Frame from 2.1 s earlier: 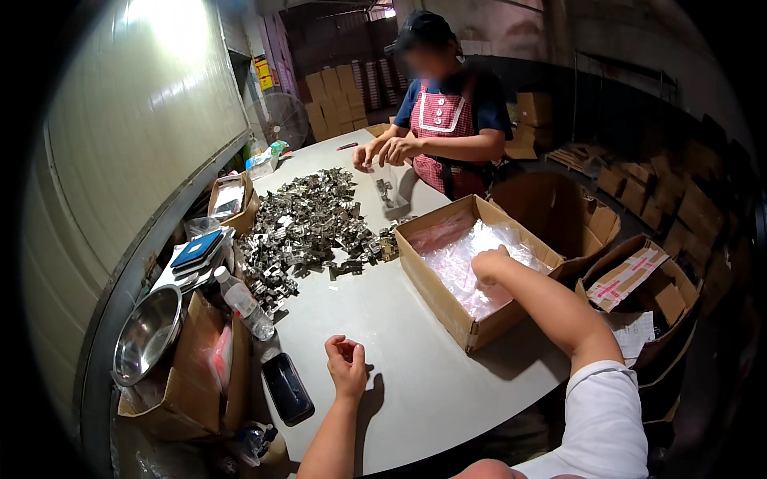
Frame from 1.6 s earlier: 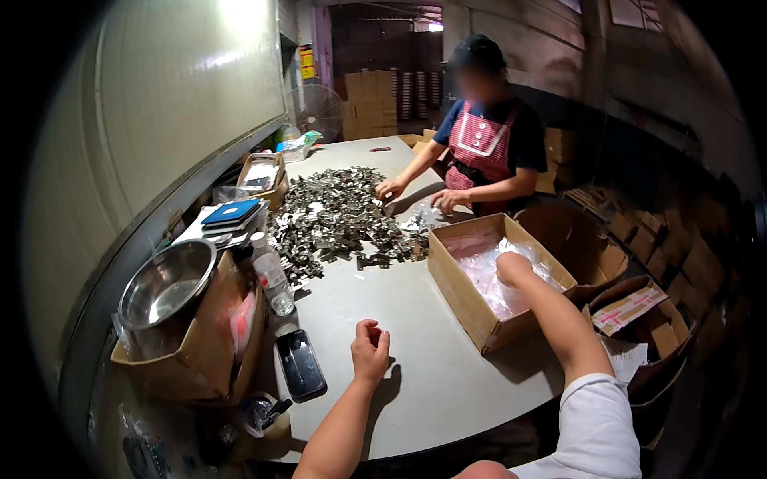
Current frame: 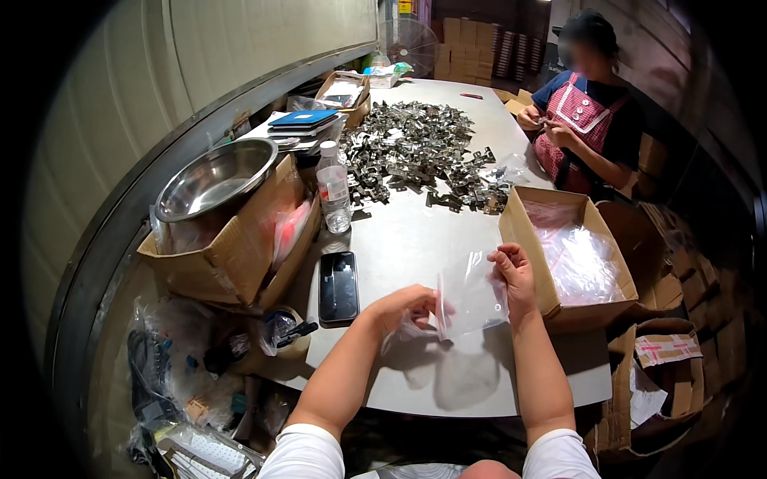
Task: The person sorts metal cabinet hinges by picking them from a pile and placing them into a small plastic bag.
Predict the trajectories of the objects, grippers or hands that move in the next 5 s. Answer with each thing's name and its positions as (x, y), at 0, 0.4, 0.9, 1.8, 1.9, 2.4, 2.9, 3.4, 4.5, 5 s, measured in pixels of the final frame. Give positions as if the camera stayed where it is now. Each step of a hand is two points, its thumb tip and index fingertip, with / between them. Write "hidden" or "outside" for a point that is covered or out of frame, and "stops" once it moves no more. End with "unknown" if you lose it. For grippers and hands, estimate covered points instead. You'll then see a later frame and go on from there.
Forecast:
clear plastic zip bag: (471, 297) (463, 304) (448, 283) (433, 291) (439, 284) (415, 286) (450, 284) (409, 237) (447, 270) (454, 268)
clear plastic zip bag: (405, 332) (409, 336) (419, 330) (432, 330) (429, 332) (418, 329) (422, 320) hidden hidden hidden
metal cabinet hinge: hidden hidden hidden hidden hidden hidden (432, 199) (449, 203) (449, 281) (455, 279)
left hand: (439, 295)/(450, 311) (436, 292)/(442, 305) (440, 286)/(440, 291) (443, 285)/(442, 289) (444, 290)/(441, 296) (401, 276)/(398, 263) (418, 287)/(429, 279) (387, 268)/(394, 244) (439, 296)/(439, 258) (440, 299)/(452, 261)
right hand: (499, 255)/(498, 250) (478, 274)/(479, 267) (443, 298)/(446, 279) (453, 293)/(453, 282) (460, 289)/(457, 283) (441, 305)/(447, 307) (451, 205)/(447, 213) (445, 218)/(456, 210) (450, 289)/(457, 282) (453, 288)/(461, 277)

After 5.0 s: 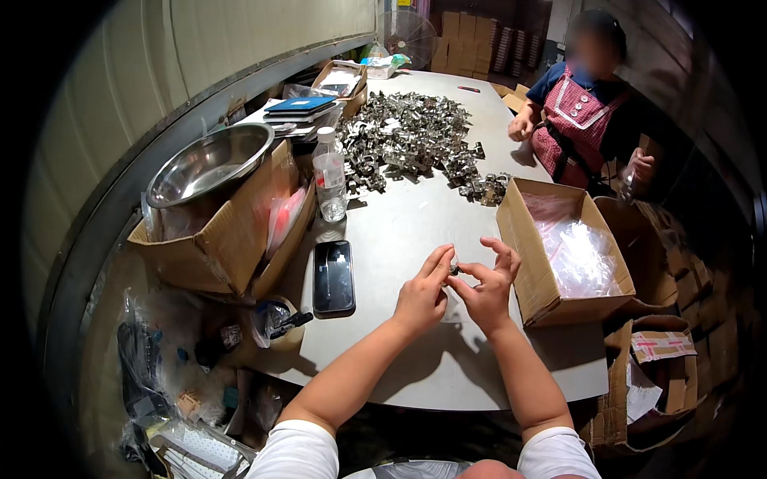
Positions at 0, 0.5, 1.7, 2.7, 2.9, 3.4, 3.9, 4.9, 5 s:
clear plastic zip bag: (453, 257) (436, 258) (433, 271) (431, 271) (428, 256) (446, 252) (428, 258) (432, 265) (440, 257)
clear plastic zip bag: hidden (443, 326) (424, 313) (429, 315) (423, 323) (442, 319) (444, 316) (412, 311) (415, 315)
metal cabinet hinge: (454, 269) (436, 270) (438, 268) (434, 274) (431, 264) (442, 257) (432, 253) (437, 257) (445, 250)
left hand: (439, 290)/(451, 251) (427, 280)/(435, 257) (412, 283)/(431, 259) (425, 288)/(436, 253) (423, 281)/(429, 243) (428, 286)/(448, 255) (434, 294)/(453, 259) (435, 297)/(457, 272) (433, 296)/(457, 272)
right hand: (452, 278)/(460, 267) (444, 291)/(442, 287) (440, 273)/(452, 268) (442, 286)/(437, 274) (433, 293)/(427, 287) (444, 279)/(451, 274) (443, 283)/(444, 280) (454, 273)/(456, 266) (456, 270)/(459, 262)

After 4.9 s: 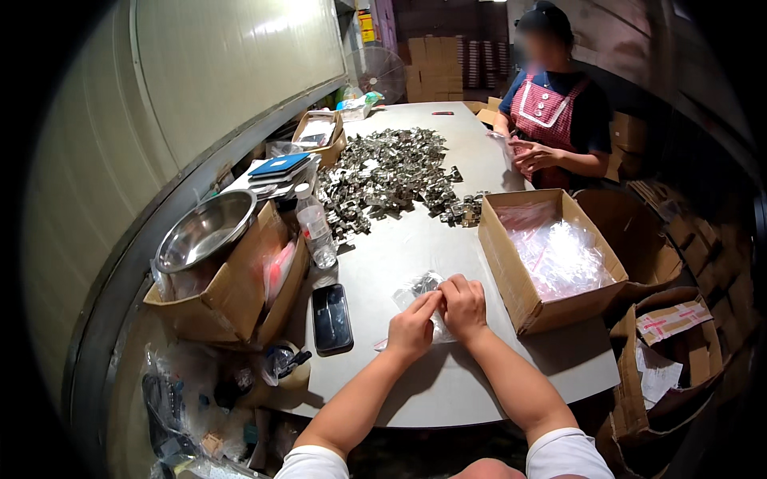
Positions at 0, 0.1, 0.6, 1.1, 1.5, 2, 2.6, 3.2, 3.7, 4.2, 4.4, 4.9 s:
clear plastic zip bag: (419, 293) (426, 284) (424, 292) (431, 293) (431, 299) (432, 292) (422, 288) (419, 293) (405, 300) (420, 300) stops
clear plastic zip bag: (407, 339) (410, 341) (416, 350) (431, 347) (428, 355) (430, 345) (429, 345) (421, 348) (416, 349) (424, 356) (423, 362) (415, 362)
metal cabinet hinge: (423, 285) (430, 277) (426, 285) (432, 284) (436, 290) (432, 284) (424, 281) (420, 283) (403, 295) (416, 296) stops
metal cabinet hinge: hidden hidden hidden hidden (445, 199) (414, 241) (470, 315) (454, 315) (444, 306) (433, 304) (426, 302) (425, 298)
left hand: (427, 323)/(443, 296) (425, 322)/(442, 295) (433, 328)/(448, 310) (448, 325)/(451, 314) (450, 328)/(454, 318) (449, 321)/(455, 312) (444, 315)/(447, 290) (437, 323)/(440, 290) (431, 325)/(436, 289) (444, 341)/(457, 304) (444, 340)/(449, 302) (444, 345)/(445, 309)
right hand: (443, 297)/(443, 290) (444, 294)/(446, 286) (449, 308)/(454, 304) (448, 241)/(448, 230) (444, 209)/(450, 193) (421, 243)/(423, 228) (474, 313)/(481, 310) (460, 326)/(458, 314) (442, 305)/(437, 308) (450, 318)/(450, 308) (449, 315)/(449, 304) (445, 319)/(439, 294)

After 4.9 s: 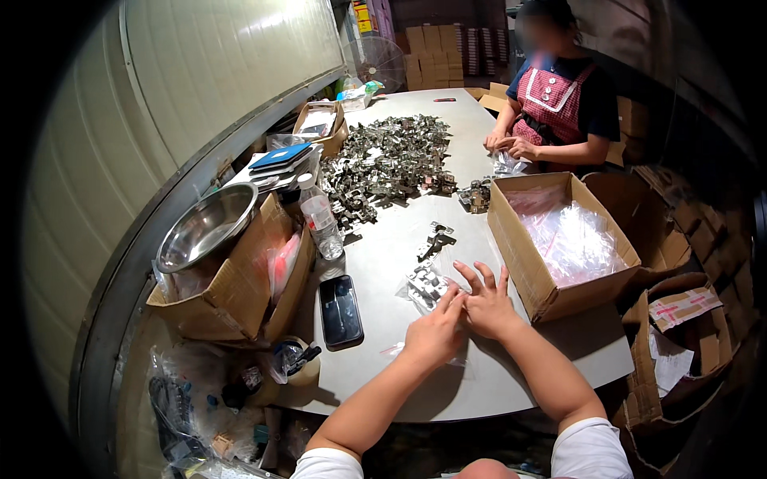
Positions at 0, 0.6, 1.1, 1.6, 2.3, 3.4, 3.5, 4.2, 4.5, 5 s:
clear plastic zip bag: (429, 289) (439, 322) (456, 327) (456, 338) (551, 256) hidden hidden hidden hidden hidden
clear plastic zip bag: (428, 353) hidden hidden (434, 349) (414, 347) (471, 295) (469, 293) (461, 295) (441, 286) (390, 265)
metal cabinet hinge: (423, 285) (444, 318) hidden hidden (544, 260) hidden hidden hidden hidden hidden
metal cabinet hinge: (436, 287) (453, 326) hidden hidden (552, 270) hidden hidden hidden hidden hidden
left hand: (457, 334)/(457, 298) (423, 301)/(423, 289) (429, 315)/(419, 307) (422, 317)/(384, 325) (404, 286)/(393, 283) (446, 296)/(449, 294) (446, 295)/(451, 297) (460, 305)/(453, 314) (421, 291)/(421, 299) (374, 278)/(370, 258)
right hand: (457, 308)/(450, 282) (451, 305)/(455, 300) (456, 317)/(466, 304) (469, 322)/(473, 320) (575, 228)/(577, 225) (484, 276)/(497, 247) (484, 279)/(494, 248) (479, 293)/(474, 291) (457, 316)/(458, 309) (425, 249)/(454, 241)

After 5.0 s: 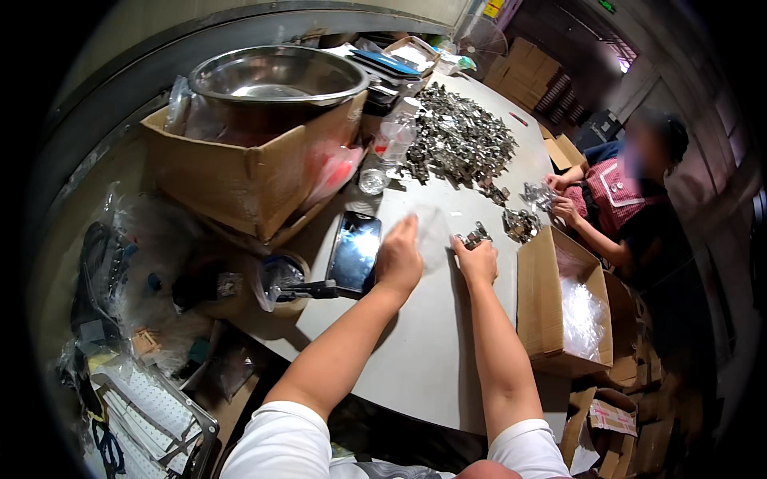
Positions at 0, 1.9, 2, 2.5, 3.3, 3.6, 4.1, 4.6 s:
clear plastic zip bag: (429, 237) (410, 237) (440, 234) (415, 232) (424, 240) (429, 252) (446, 267) (416, 249)
metal cabinet hinge: (473, 237) (444, 268) (462, 271) (452, 270) (442, 256) (447, 256) (452, 269) (447, 259)
left hand: (406, 239)/(414, 218) (431, 271)/(444, 237) (435, 280)/(460, 248) (431, 278)/(454, 256) (431, 282)/(461, 256) (437, 289)/(473, 264) (431, 275)/(450, 235) (415, 234)/(409, 234)
right hand: (454, 238)/(478, 247) (441, 287)/(445, 275) (447, 286)/(453, 275) (447, 286)/(454, 279) (448, 284)/(455, 280) (458, 281)/(467, 275) (461, 273)/(465, 280) (452, 286)/(462, 281)

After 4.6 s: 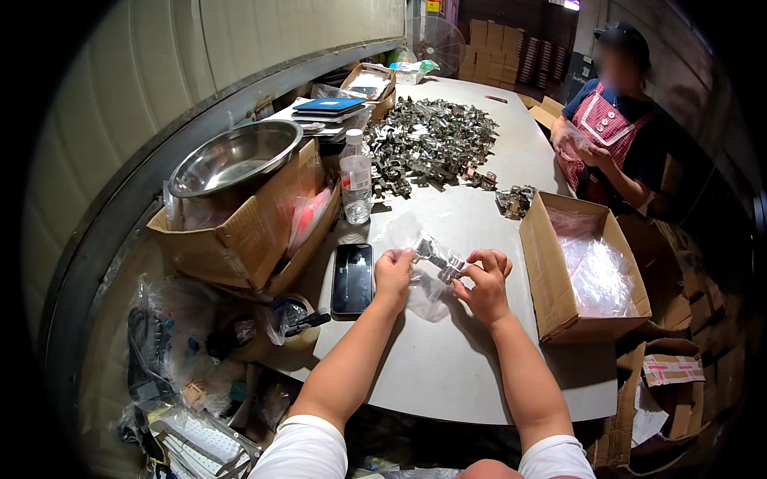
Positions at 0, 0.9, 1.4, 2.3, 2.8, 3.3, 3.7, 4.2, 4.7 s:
clear plastic zip bag: (416, 261) (414, 244) (439, 242) (409, 263) (412, 259) (419, 253) (419, 254) (448, 254) (448, 267)
metal cabinet hinge: (440, 261) (435, 252) (443, 245) (430, 272) (431, 272) (425, 257) (423, 255) (449, 251) (450, 259)
left hand: (409, 247)/(407, 249) (426, 261)/(428, 263) (434, 268)/(428, 277) (431, 268)/(426, 264) (434, 273)/(432, 266) (442, 276)/(442, 272) (448, 276)/(452, 270) (436, 287)/(449, 274) (450, 295)/(460, 285)
right hand: (456, 285)/(463, 278) (454, 273)/(460, 276) (460, 264)/(456, 269) (437, 293)/(445, 285) (439, 302)/(443, 288) (440, 291)/(445, 284) (445, 289)/(449, 282) (457, 280)/(466, 276) (480, 265)/(485, 268)

